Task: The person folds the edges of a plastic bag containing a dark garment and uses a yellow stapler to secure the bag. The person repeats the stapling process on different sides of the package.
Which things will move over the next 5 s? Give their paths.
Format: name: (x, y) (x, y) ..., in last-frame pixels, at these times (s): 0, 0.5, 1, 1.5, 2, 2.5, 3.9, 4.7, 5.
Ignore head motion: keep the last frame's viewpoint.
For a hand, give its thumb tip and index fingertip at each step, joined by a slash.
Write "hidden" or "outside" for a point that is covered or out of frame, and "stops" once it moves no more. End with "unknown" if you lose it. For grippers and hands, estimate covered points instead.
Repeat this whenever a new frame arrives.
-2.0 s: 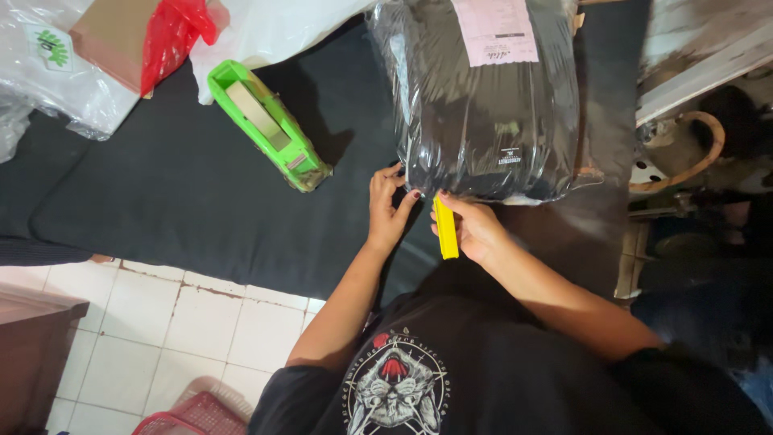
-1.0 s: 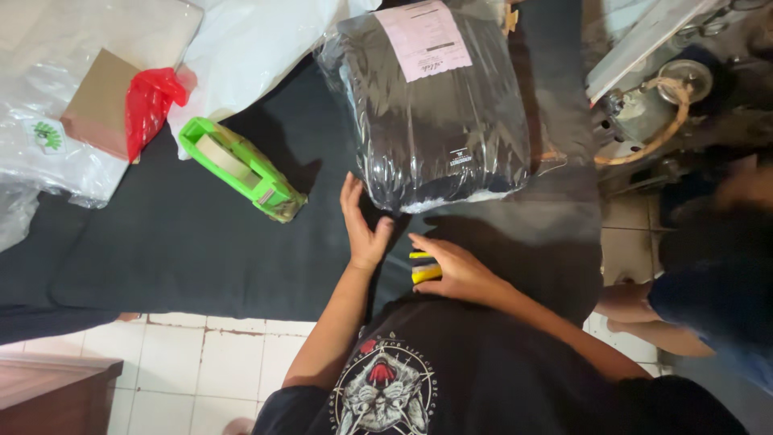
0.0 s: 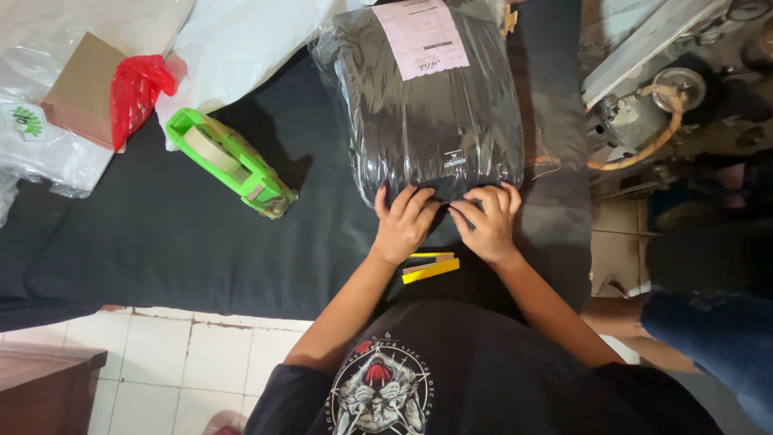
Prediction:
dark garments in clear plastic bag with pink receipt: (429, 104) (430, 107) (433, 113) (416, 142) (415, 140) (411, 134) (405, 107) (406, 96) (411, 111)
green tape dispenser: (231, 163) (231, 163) (231, 163) (231, 163) (231, 163) (231, 163) (278, 160) (216, 107) (216, 107)
left hand: (432, 213)/(437, 203) (432, 211)/(433, 205) (410, 222)/(415, 214) (371, 219)/(354, 195) (414, 253)/(398, 216) (317, 169)/(320, 127) (384, 199)/(388, 160) (339, 173)/(323, 107) (366, 212)/(340, 157)
right hand: (452, 211)/(454, 204) (455, 208)/(454, 206) (500, 165)/(515, 144) (424, 257)/(456, 204) (515, 128)/(529, 97) (453, 223)/(479, 191) (436, 208)/(467, 171) (451, 222)/(486, 173) (469, 210)/(487, 173)

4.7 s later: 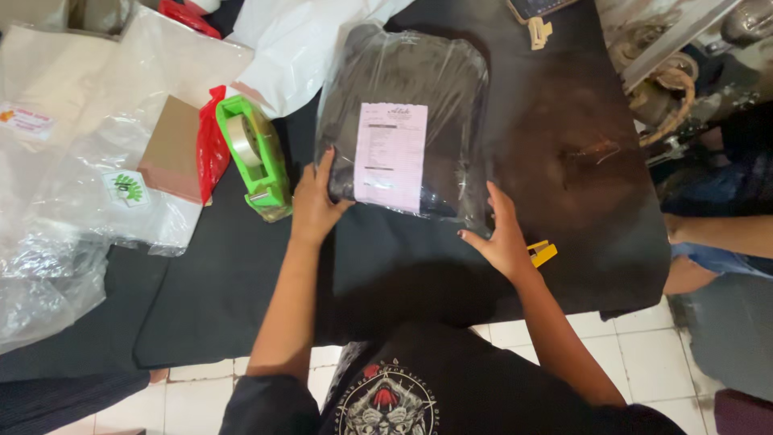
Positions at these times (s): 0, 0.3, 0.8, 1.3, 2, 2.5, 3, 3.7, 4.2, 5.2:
dark garments in clear plastic bag with pink receipt: (405, 126) (411, 138) (406, 127) (410, 159) (411, 145) (331, 187) (343, 171) (357, 156) (356, 156) (362, 161)
left hand: (353, 205)/(330, 148) (382, 237)/(352, 190) (395, 145)/(375, 110) (389, 229)/(355, 194) (402, 256)/(341, 215) (416, 293)/(298, 257) (432, 253)/(425, 223) (436, 240)/(456, 207) (435, 237)/(448, 225) (448, 243)/(453, 220)
right hand: (464, 235)/(490, 185) (480, 221)/(492, 184) (442, 142)/(450, 104) (465, 251)/(484, 189) (491, 214)/(496, 162) (420, 263)/(416, 256) (452, 267)/(452, 257) (471, 258)/(471, 249) (465, 241)/(471, 247) (514, 183)/(512, 176)

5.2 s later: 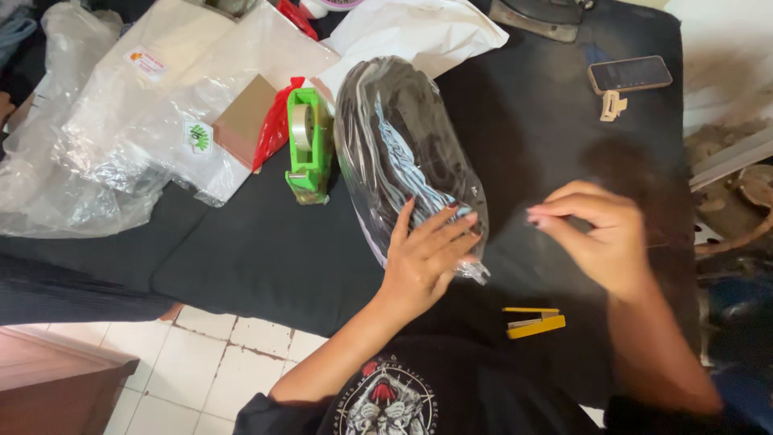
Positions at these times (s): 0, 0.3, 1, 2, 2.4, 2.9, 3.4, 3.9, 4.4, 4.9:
dark garments in clear plastic bag with pink receipt: (406, 164) (396, 163) (388, 157) (395, 157) (400, 153) (396, 152) (396, 154) (426, 160) (420, 158) (410, 159)
left hand: (463, 259)/(474, 237) (458, 259)/(441, 220) (454, 274)/(444, 254) (448, 277)/(436, 265) (440, 262)/(434, 263) (446, 274)/(435, 267) (447, 276)/(438, 273) (468, 288)/(458, 277) (458, 282)/(451, 278) (446, 282)/(442, 277)
right hand: (539, 219)/(538, 211) (520, 226)/(528, 222) (458, 251)/(454, 244) (456, 267)/(458, 264) (454, 273)/(458, 254) (454, 265)/(452, 262) (459, 270)/(460, 263) (487, 285)/(485, 279) (467, 273)/(469, 269) (471, 263)/(475, 250)

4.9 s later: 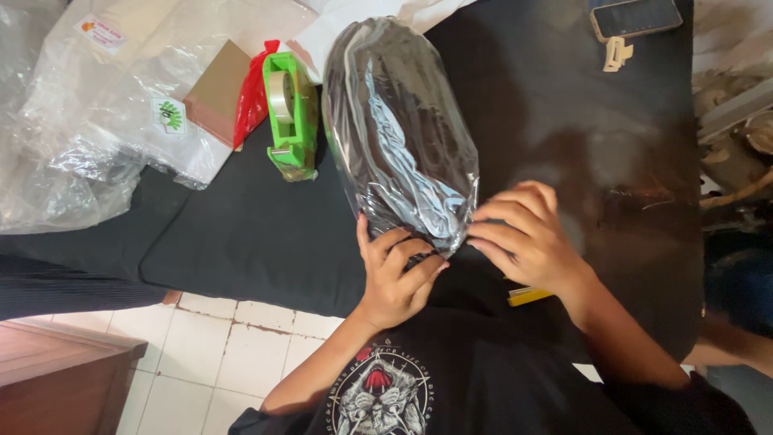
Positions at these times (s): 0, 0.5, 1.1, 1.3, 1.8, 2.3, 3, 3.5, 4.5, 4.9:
left hand: (443, 265)/(439, 260) (432, 261)/(429, 259) (426, 279)/(413, 268) (416, 261)/(413, 258) (422, 259)/(411, 256) (421, 258)/(411, 255) (417, 256)/(407, 256) (432, 255)/(421, 239) (423, 245)/(420, 240) (422, 250)/(423, 244)
right hand: (469, 245)/(473, 231) (468, 244)/(465, 240) (440, 254)/(443, 248) (442, 249)/(446, 246) (449, 254)/(453, 241) (439, 248)/(436, 244) (443, 241)/(438, 238) (442, 245)/(444, 239) (436, 238)/(437, 235) (506, 269)/(504, 249)

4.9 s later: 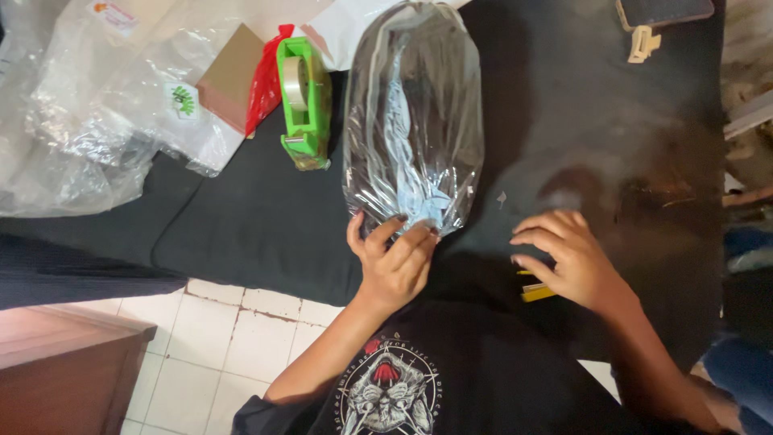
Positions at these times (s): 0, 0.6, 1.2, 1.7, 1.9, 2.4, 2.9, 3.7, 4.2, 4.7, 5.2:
yellow stapler: (537, 286) (527, 253) (467, 220) (466, 220) (468, 217) (465, 225) (463, 235) (453, 235) (446, 246) stops
left hand: (430, 243)/(432, 237) (436, 237)/(435, 234) (435, 234)/(433, 228) (434, 239)/(436, 231) (435, 240)/(434, 234) (429, 244)/(424, 239) (426, 244)/(424, 241) (416, 249)/(411, 246) (419, 248)/(416, 246) (423, 247)/(417, 248) (424, 258)/(409, 248)
right hand: (515, 264)/(514, 243) (514, 277)/(513, 226) (465, 234)/(434, 212) (453, 236)/(437, 211) (455, 233)/(436, 212) (454, 237)/(446, 218) (451, 246)/(438, 227) (443, 245)/(436, 224) (440, 259)/(425, 231) (435, 255)/(426, 233) (444, 258)/(434, 230)

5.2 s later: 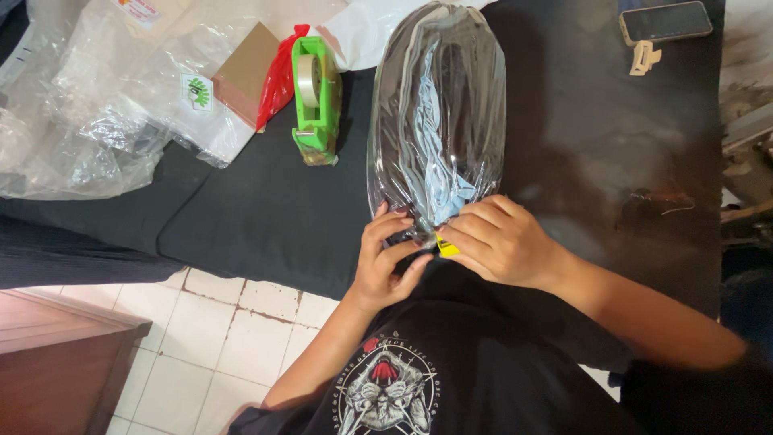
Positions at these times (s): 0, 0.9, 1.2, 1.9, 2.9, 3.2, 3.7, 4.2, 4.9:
dark garments in clear plastic bag with pink receipt: (437, 121) (451, 135) (443, 138) (459, 148) (494, 146) (491, 159) (480, 154) (482, 146) (495, 116)
yellow stapler: (458, 242) (478, 268) (544, 223) (566, 253) stops
left hand: (431, 255)/(416, 244) (419, 269)/(412, 245) (355, 225)/(351, 187) (388, 229)/(376, 184) (449, 238)/(444, 194) (424, 251)/(394, 204) (398, 235)/(396, 224) (391, 226)/(394, 229) (493, 236)/(483, 225)
right hand: (450, 255)/(442, 227) (464, 284)/(473, 250) (524, 229)/(546, 198) (499, 257)/(533, 197) (570, 189)/(572, 171) (596, 208)/(580, 192) (573, 232)/(585, 206) (526, 252)/(554, 217) (453, 263)/(521, 224)

